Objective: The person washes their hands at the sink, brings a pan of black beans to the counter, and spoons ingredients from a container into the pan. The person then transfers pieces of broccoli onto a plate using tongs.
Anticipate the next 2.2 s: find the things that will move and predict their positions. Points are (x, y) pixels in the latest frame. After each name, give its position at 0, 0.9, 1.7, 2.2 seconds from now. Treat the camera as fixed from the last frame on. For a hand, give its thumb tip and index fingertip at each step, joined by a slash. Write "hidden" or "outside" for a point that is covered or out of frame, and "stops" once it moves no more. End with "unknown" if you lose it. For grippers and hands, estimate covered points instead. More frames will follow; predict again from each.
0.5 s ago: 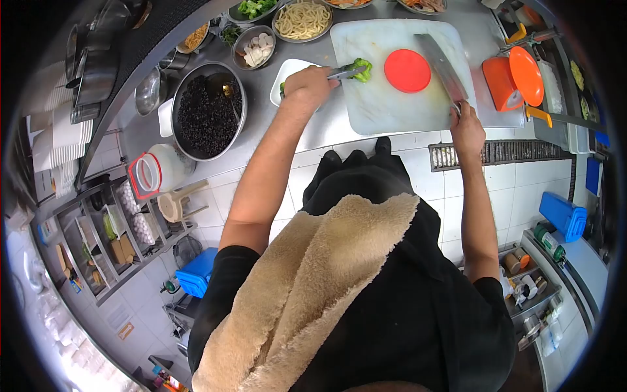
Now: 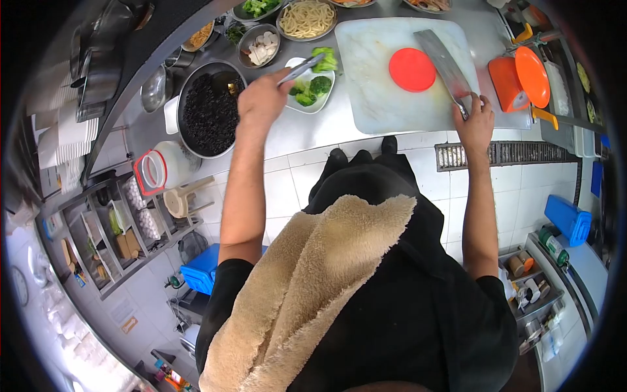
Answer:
metal tongs: (302, 68) (286, 63) outside outside
broccoli floret: (325, 59) hidden (300, 72) (285, 46)
white square dish for broccoli: (309, 86) (309, 86) (312, 81) (294, 54)
left hand: (291, 83)/(287, 72) (288, 82)/(294, 77) (282, 94)/(288, 95) (273, 78)/(278, 77)
right hand: (458, 106)/(472, 94) (303, 92)/(310, 88) outside outside/(289, 1)

